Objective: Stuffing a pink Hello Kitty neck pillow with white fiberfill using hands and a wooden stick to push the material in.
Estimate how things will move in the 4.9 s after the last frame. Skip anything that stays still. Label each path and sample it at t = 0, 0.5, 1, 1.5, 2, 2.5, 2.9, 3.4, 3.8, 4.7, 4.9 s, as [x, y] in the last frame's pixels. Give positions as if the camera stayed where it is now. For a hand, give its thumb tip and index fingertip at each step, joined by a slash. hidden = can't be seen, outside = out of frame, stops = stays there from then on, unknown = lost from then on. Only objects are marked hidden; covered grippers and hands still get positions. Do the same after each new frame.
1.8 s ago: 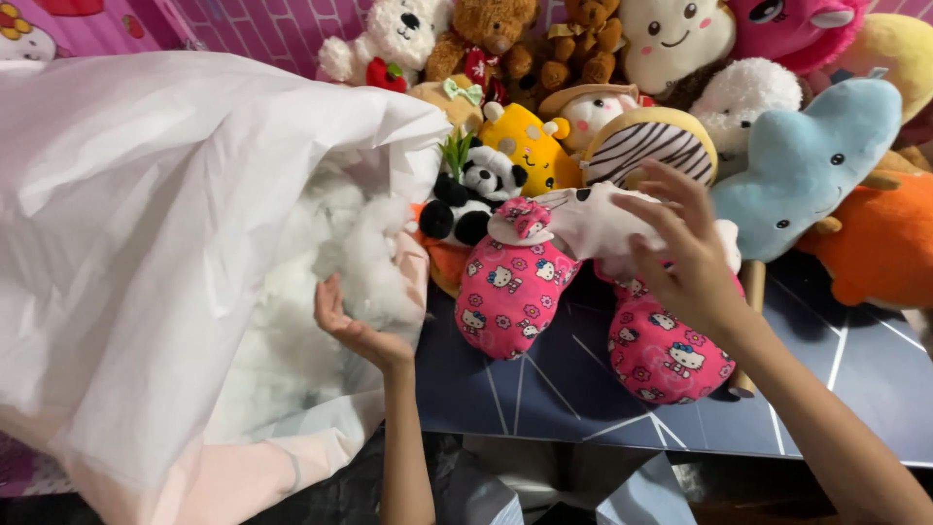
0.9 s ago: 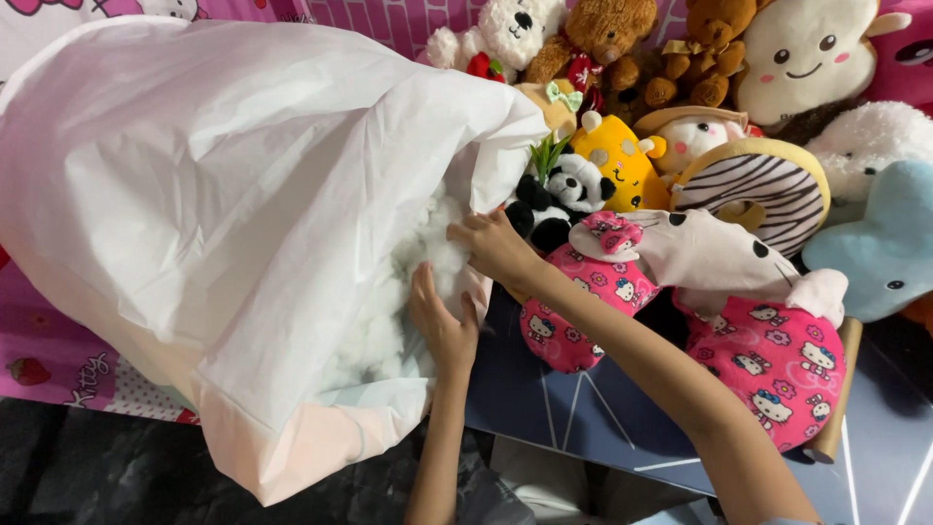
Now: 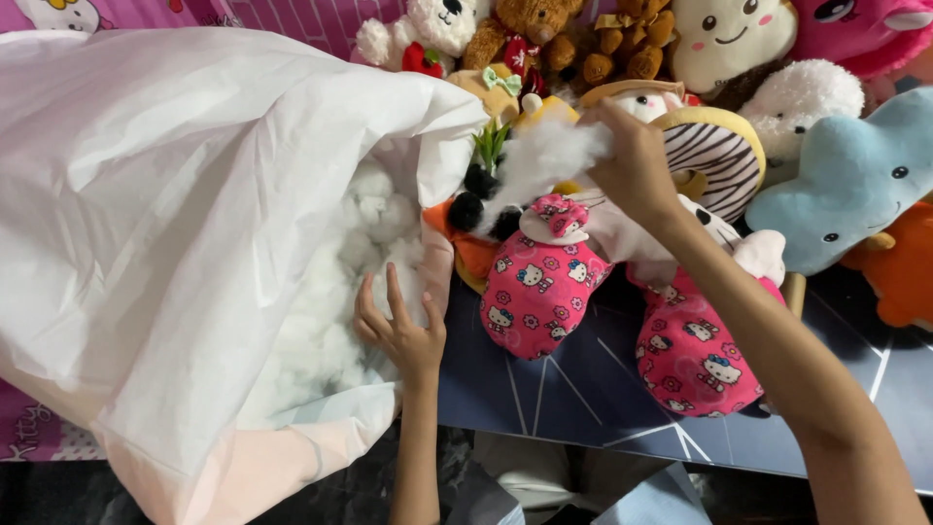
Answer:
pink Hello Kitty neck pillow: [641, 251] [651, 258] [664, 231] [657, 232] [651, 236] [649, 233] stops
clump of white fiberfill: [548, 155] [671, 187] [597, 238] [584, 238] [583, 242] [578, 246] [581, 245] [572, 236] [578, 234] [582, 243] [592, 254]
left hand: [423, 293]/[392, 266] [583, 247]/[586, 193] [573, 238]/[590, 178] [573, 226]/[584, 176] [590, 239]/[590, 183] [565, 241]/[571, 175] [566, 230]/[566, 177] [572, 210]/[569, 182] [553, 198]/[553, 175] stops
right hand: [593, 166]/[574, 123] [718, 207]/[696, 168] [596, 272]/[600, 225] [599, 262]/[602, 256] [599, 256]/[599, 245] [588, 254]/[595, 252] [588, 248]/[591, 228] [581, 235]/[586, 240] [587, 248]/[588, 235] [601, 249]/[600, 237] [616, 250]/[616, 244]

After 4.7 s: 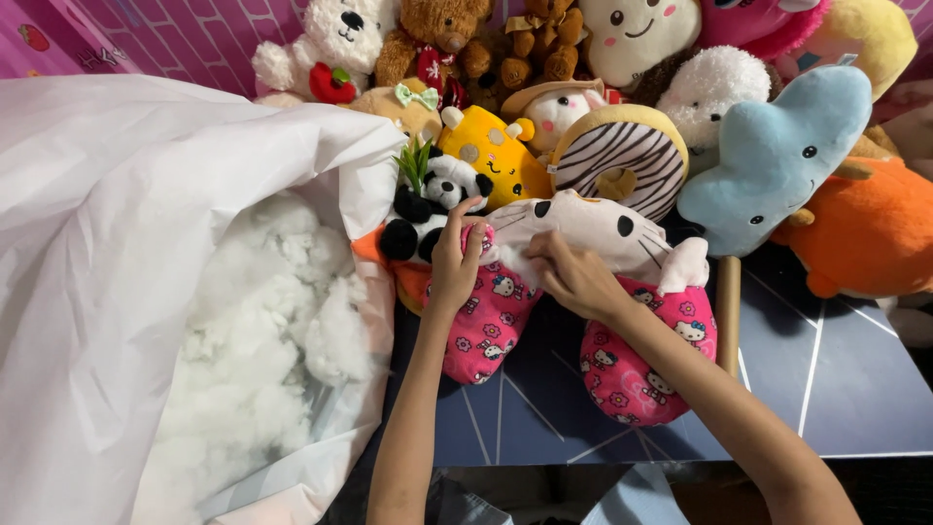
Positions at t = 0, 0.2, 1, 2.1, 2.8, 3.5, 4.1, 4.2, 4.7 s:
brown cylindrical stick: [729, 321] [729, 321] [729, 321] [812, 301] [612, 316] [552, 264] [563, 271] [557, 277] [551, 276]
clump of white fiberfill: [518, 260] [528, 271] [529, 269] [532, 273] [521, 266] hidden hidden hidden hidden
left hand: [481, 223]/[481, 199] [481, 222]/[481, 198] [484, 226]/[484, 201] [506, 245]/[489, 206] [489, 239]/[487, 218] [489, 235]/[493, 229] [485, 234]/[487, 223] [480, 232]/[483, 223] [495, 232]/[495, 228]
right hand: [536, 265]/[533, 253] [550, 265]/[549, 259] [550, 250]/[534, 259] [789, 313]/[807, 312] [613, 327]/[599, 317] [532, 274]/[521, 266] [559, 284]/[552, 276] [547, 290]/[540, 281] [538, 286]/[522, 275]

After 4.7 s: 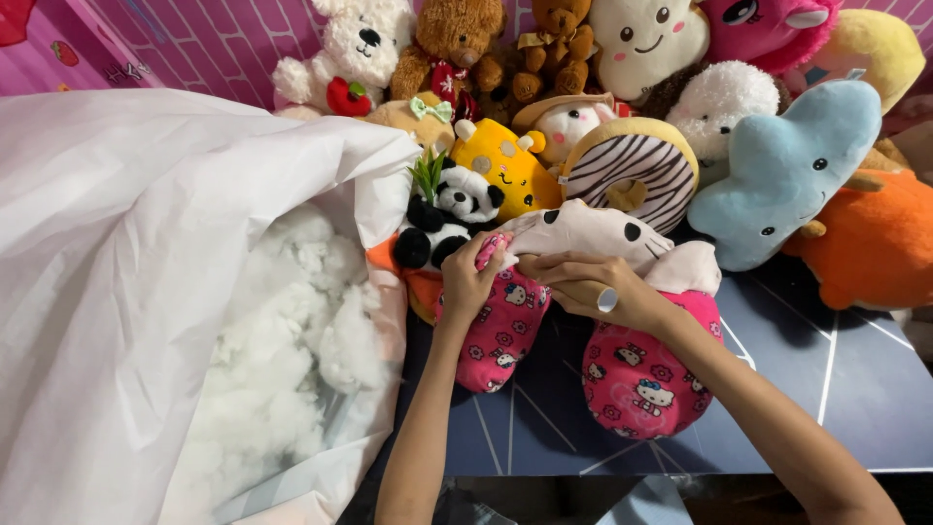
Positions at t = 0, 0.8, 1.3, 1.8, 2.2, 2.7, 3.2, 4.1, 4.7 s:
pink Hello Kitty neck pillow: [586, 241] [591, 245] [589, 244] [588, 244] [589, 247] [588, 244] [586, 243] [599, 260] [599, 256]
brown cylindrical stick: [566, 283] [588, 291] [614, 282] [570, 283] [575, 293] [598, 282] [599, 289] [754, 345] [748, 348]
left hand: [509, 240]/[508, 236] [508, 249]/[511, 237] [509, 249]/[510, 236] [508, 249]/[510, 237] [507, 249]/[502, 239] [508, 247]/[508, 236] [506, 243]/[505, 231] [468, 238]/[487, 213] [446, 243]/[464, 218]
right hand: [552, 293]/[536, 282] [572, 303]/[566, 296] [614, 293]/[599, 279] [550, 297]/[538, 283] [557, 309]/[541, 296] [595, 300]/[578, 282] [603, 302]/[588, 288] [745, 367]/[730, 327] [763, 357]/[725, 320]

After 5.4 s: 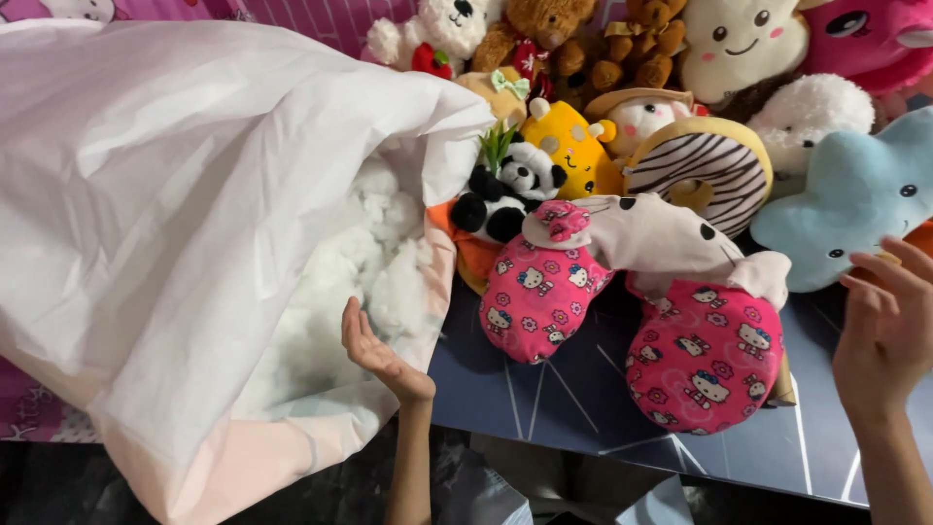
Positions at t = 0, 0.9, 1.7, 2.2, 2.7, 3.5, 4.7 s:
clump of white fiberfill: [399, 295] [390, 284] [625, 246] [599, 262] [611, 255] [594, 273] [606, 275]
left hand: [390, 369]/[353, 319] [374, 383]/[324, 337] [567, 311]/[542, 233] [588, 304]/[562, 221] [569, 226]/[594, 163] [576, 246]/[574, 168] [573, 247]/[567, 168]
right hand: [868, 281]/[866, 258] [411, 298]/[386, 270] [624, 265]/[631, 235] [631, 281]/[604, 239] [611, 283]/[614, 233] [590, 262]/[607, 265] [761, 374]/[786, 334]

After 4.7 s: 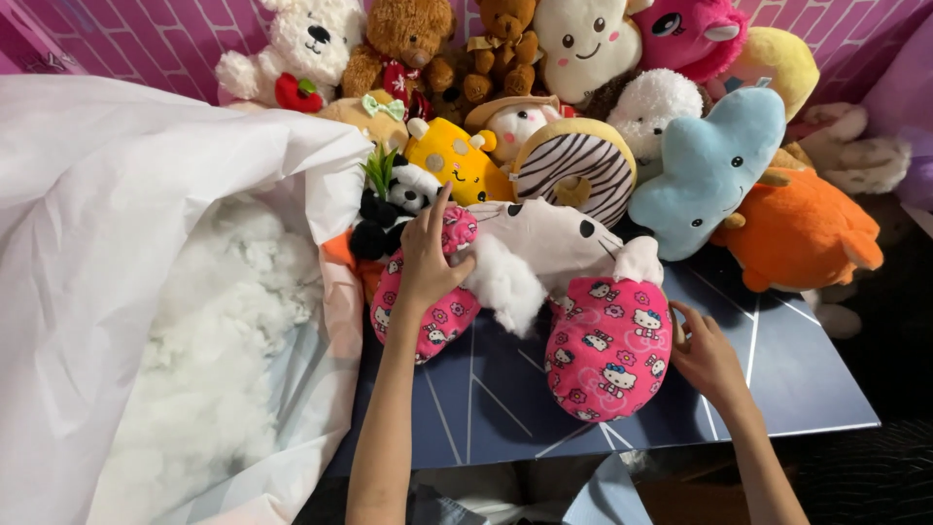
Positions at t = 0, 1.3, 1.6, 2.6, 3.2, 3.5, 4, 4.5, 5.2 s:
pink Hello Kitty neck pillow: [548, 254] [536, 241] [529, 235] [528, 253] [539, 239] stops
brown cylindrical stick: [676, 328] [517, 281] [503, 254] [534, 310] [538, 280] [546, 295] [506, 281] [567, 307] [517, 287]
clump of white fiberfill: [506, 284] [500, 292] [490, 287] [490, 292] [496, 273] [492, 289] [482, 261] [482, 274] [485, 258]
left hand: [471, 262]/[447, 187] [473, 242]/[463, 215] [476, 234]/[463, 218] [464, 235]/[453, 215] [468, 232]/[457, 217] [467, 234]/[456, 216] [468, 236]/[461, 221] [463, 233]/[455, 216] [461, 230]/[455, 214]
right hand: [659, 344]/[672, 303] [524, 300]/[530, 289] [490, 262]/[495, 247] [553, 301]/[554, 331] [525, 275]/[535, 300] [562, 289]/[560, 320] [486, 267]/[495, 293] [594, 307]/[586, 341] [503, 270]/[502, 298]

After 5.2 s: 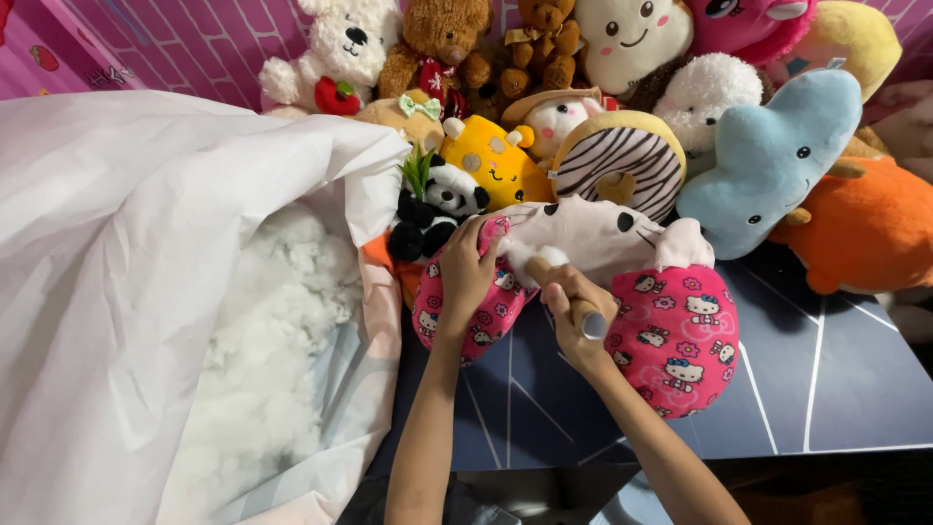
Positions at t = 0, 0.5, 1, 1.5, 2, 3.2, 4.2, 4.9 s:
brown cylindrical stick: [566, 296] [623, 291] [543, 294] [626, 317] [550, 297] [558, 287] [570, 271] [574, 283]
clump of white fiberfill: [528, 261] [535, 268] [529, 257] [541, 274] hidden hidden hidden hidden
right hand: [549, 276]/[547, 305] [643, 270]/[635, 306] [519, 268]/[528, 295] [634, 289]/[632, 328] [531, 278]/[537, 307] [535, 259]/[537, 287] [589, 250]/[584, 280] [582, 266]/[573, 295]

